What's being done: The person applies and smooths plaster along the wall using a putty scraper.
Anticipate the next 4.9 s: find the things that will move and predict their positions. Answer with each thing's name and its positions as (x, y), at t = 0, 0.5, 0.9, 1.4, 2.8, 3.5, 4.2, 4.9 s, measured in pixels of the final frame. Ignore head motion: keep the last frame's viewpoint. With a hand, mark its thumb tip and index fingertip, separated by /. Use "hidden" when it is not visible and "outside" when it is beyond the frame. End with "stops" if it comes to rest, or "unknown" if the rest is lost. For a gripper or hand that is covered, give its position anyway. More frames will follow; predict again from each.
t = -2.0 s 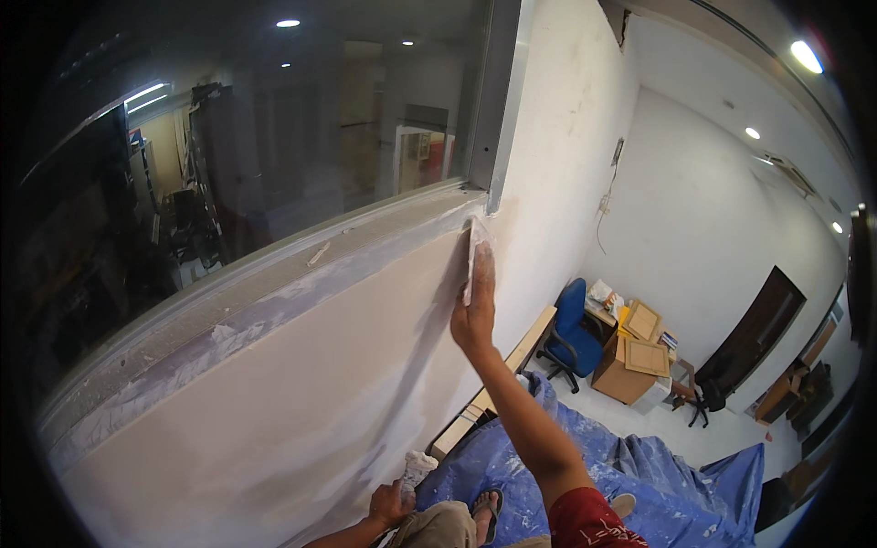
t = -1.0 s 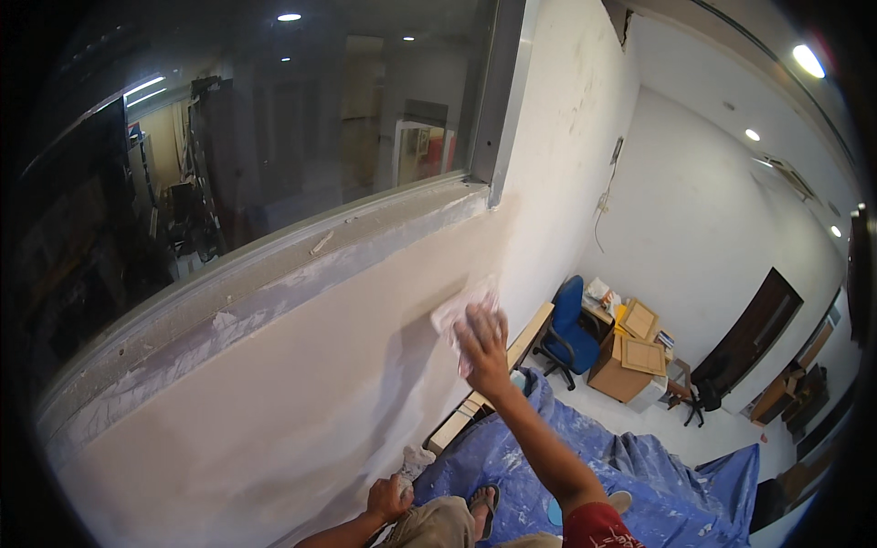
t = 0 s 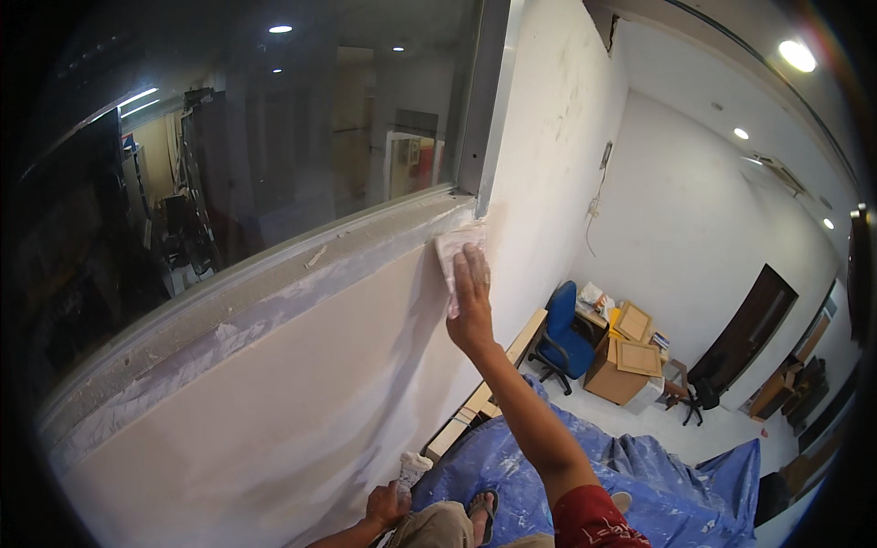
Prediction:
wide red plaster scraper: (462, 262) (496, 274) (461, 286) (504, 264) (519, 254) (456, 263) (457, 262) (425, 283)
right hand: (451, 301)/(453, 262) (485, 303)/(490, 268) (459, 310)/(457, 276) (503, 290)/(502, 258) (528, 272)/(521, 248) (483, 291)/(461, 259) (480, 280)/(460, 258) (452, 304)/(429, 281)

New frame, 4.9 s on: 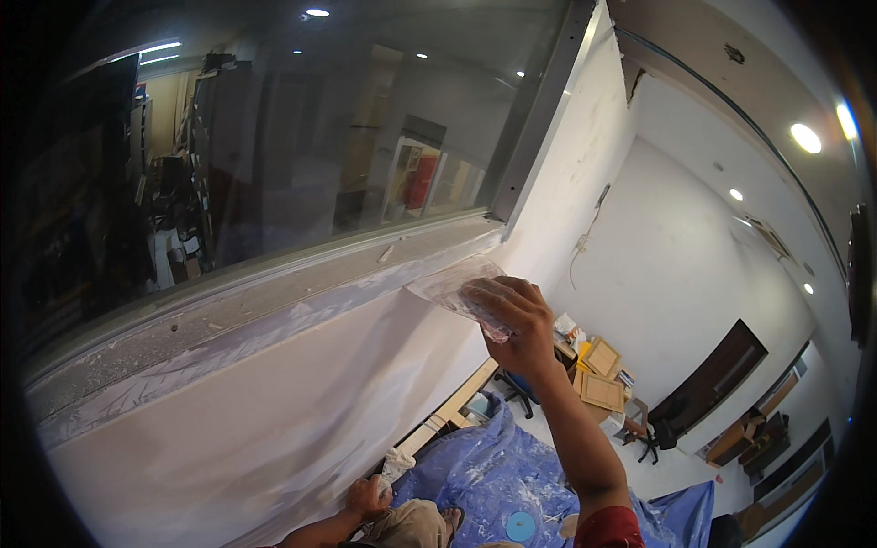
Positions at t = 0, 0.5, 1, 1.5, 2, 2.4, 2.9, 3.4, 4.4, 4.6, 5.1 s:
wide red plaster scraper: (463, 293) (417, 344) (497, 274) (471, 291) (429, 319) (456, 354) (503, 275) (482, 315) (441, 316) (377, 393) (430, 319)
small putty knife loaded with plaster: (393, 469) (391, 469) (393, 469) (395, 468) (396, 468) (388, 468) (389, 470) (388, 468) (392, 469) (381, 481) (392, 469)
right hand: (481, 314)/(470, 292) (436, 374)/(428, 343) (510, 292)/(502, 270) (485, 311)/(477, 290) (444, 344)/(434, 320) (473, 382)/(465, 350) (503, 298)/(507, 270) (490, 337)/(486, 310) (454, 352)/(452, 312) (403, 415)/(389, 383) (424, 355)/(429, 316)

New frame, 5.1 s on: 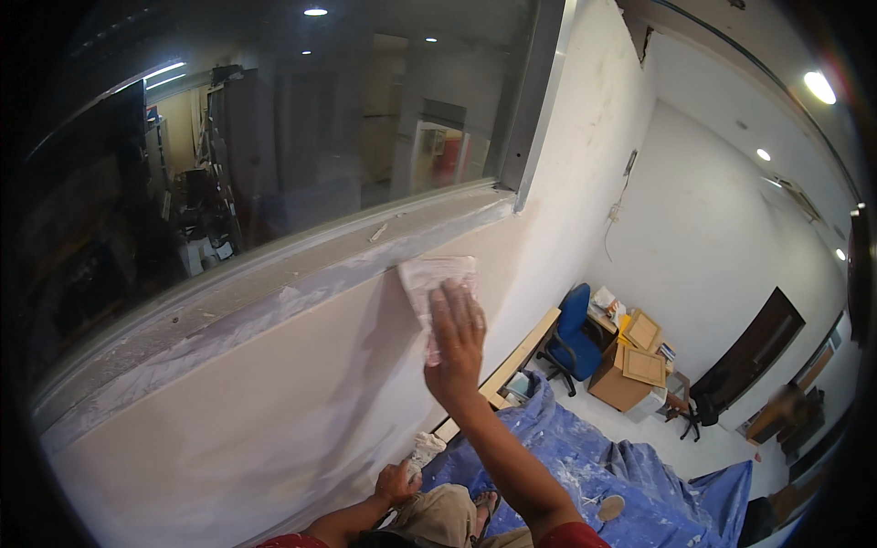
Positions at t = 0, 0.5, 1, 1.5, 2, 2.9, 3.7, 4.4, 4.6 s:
wide red plaster scraper: (440, 297) (476, 287) (451, 316) (447, 336) (344, 400) (527, 256) (402, 408) (476, 283) (335, 382)
right hand: (438, 335)/(436, 293) (473, 325)/(476, 283) (443, 352)/(439, 312) (447, 365)/(439, 332) (373, 425)/(348, 385) (521, 284)/(531, 249) (420, 436)/(410, 413) (481, 306)/(482, 283) (355, 421)/(338, 383)

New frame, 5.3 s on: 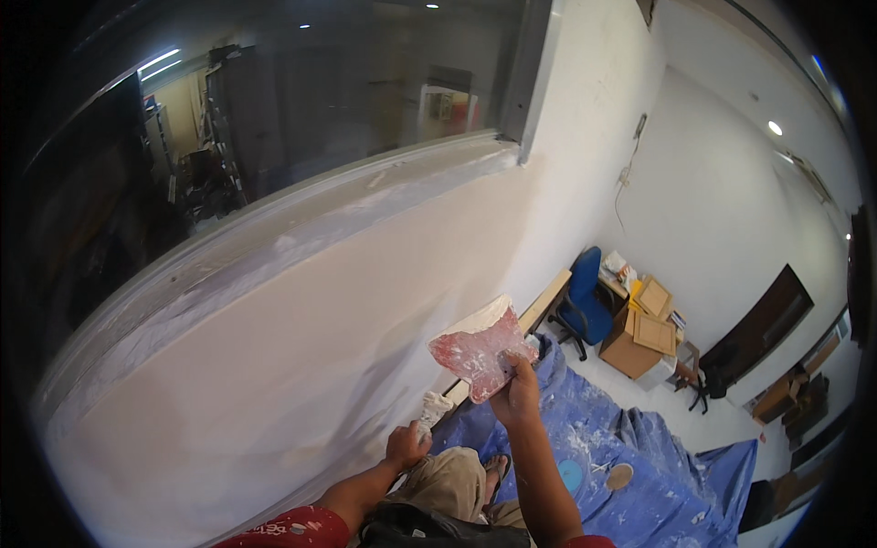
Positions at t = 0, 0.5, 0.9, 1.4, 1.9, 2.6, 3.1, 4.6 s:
wide red plaster scraper: (482, 349) (472, 367) (428, 317) (385, 382) (358, 313) (359, 333) (417, 348) (277, 360)
small putty knife loaded with plaster: (432, 412) (427, 414) (431, 417) hidden hidden (431, 418) (438, 406) (379, 465)
left hand: (431, 438)/(418, 425) (425, 440)/(413, 424) (431, 437)/(419, 422) (435, 436)/(424, 419) (442, 427)/(427, 416) (440, 427)/(427, 420) (443, 428)/(428, 416) (386, 489)/(376, 477)
right hand: (511, 357)/(500, 342) (486, 380)/(483, 371) (419, 349)/(420, 313) (392, 406)/(366, 377) (348, 364)/(342, 307) (355, 374)/(329, 335) (401, 381)/(404, 332) (294, 411)/(274, 362)

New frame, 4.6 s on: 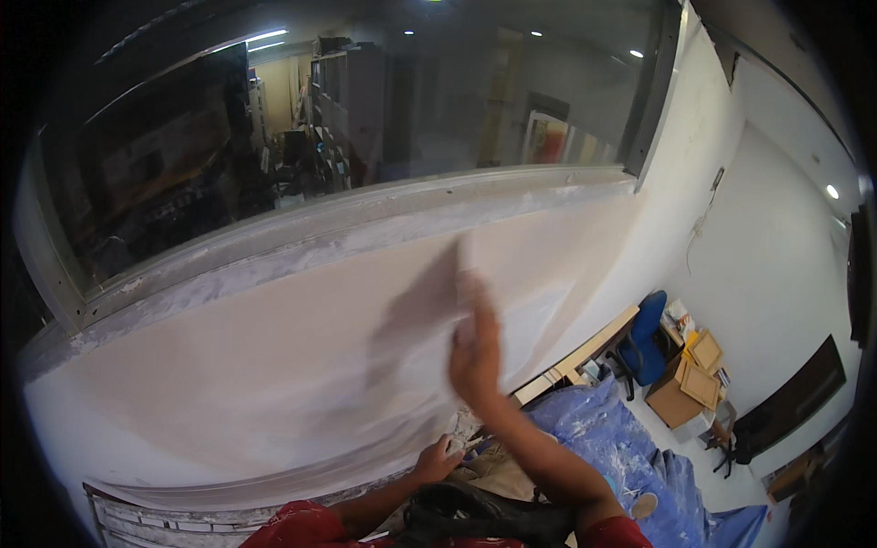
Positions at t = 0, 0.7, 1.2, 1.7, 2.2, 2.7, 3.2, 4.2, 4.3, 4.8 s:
wide red plaster scraper: (466, 285) (574, 392) (596, 369) (634, 249) (627, 212) (659, 213) (598, 274) (640, 232) (644, 223) (638, 203)
small putty knife loaded with plaster: (462, 429) (482, 406) (503, 388) (505, 397) stops
left hand: (464, 452)/(454, 441) (478, 432)/(467, 421) (501, 409)/(489, 400) (500, 419)/(491, 408) stops
right hand: (461, 332)/(468, 284) (599, 389)/(592, 376) (609, 377)/(605, 369) (634, 269)/(641, 247) (615, 236)/(626, 210) (660, 223)/(659, 205) (610, 290)/(608, 262) (640, 257)/(636, 234) (642, 250)/(640, 226) (638, 239)/(626, 217)

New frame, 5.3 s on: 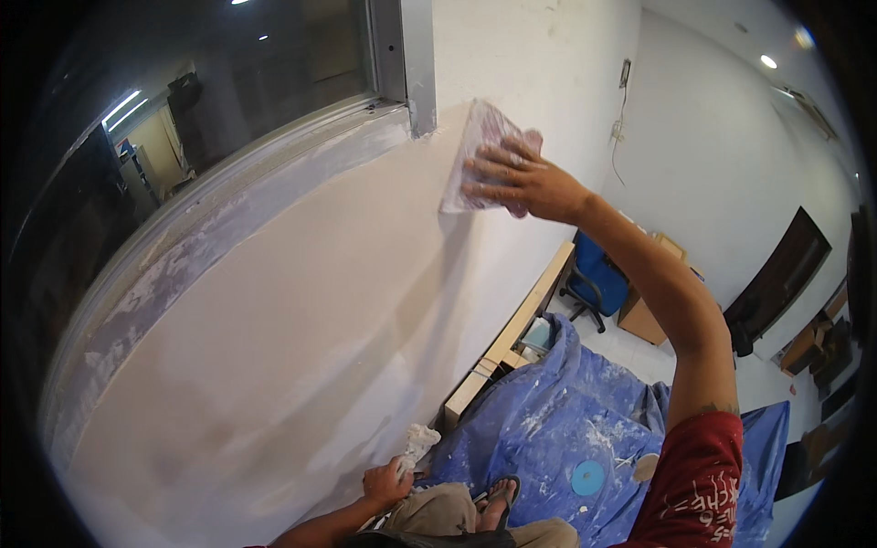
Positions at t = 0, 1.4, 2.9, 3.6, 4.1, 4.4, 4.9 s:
wide red plaster scraper: (489, 162) (492, 180) (450, 176) (464, 166) (474, 176) (455, 258) (476, 150)
right hand: (511, 208)/(464, 191) (495, 222)/(475, 182) (446, 222)/(433, 173) (457, 207)/(450, 155) (472, 218)/(462, 165) (470, 290)/(444, 258) (475, 185)/(460, 140)

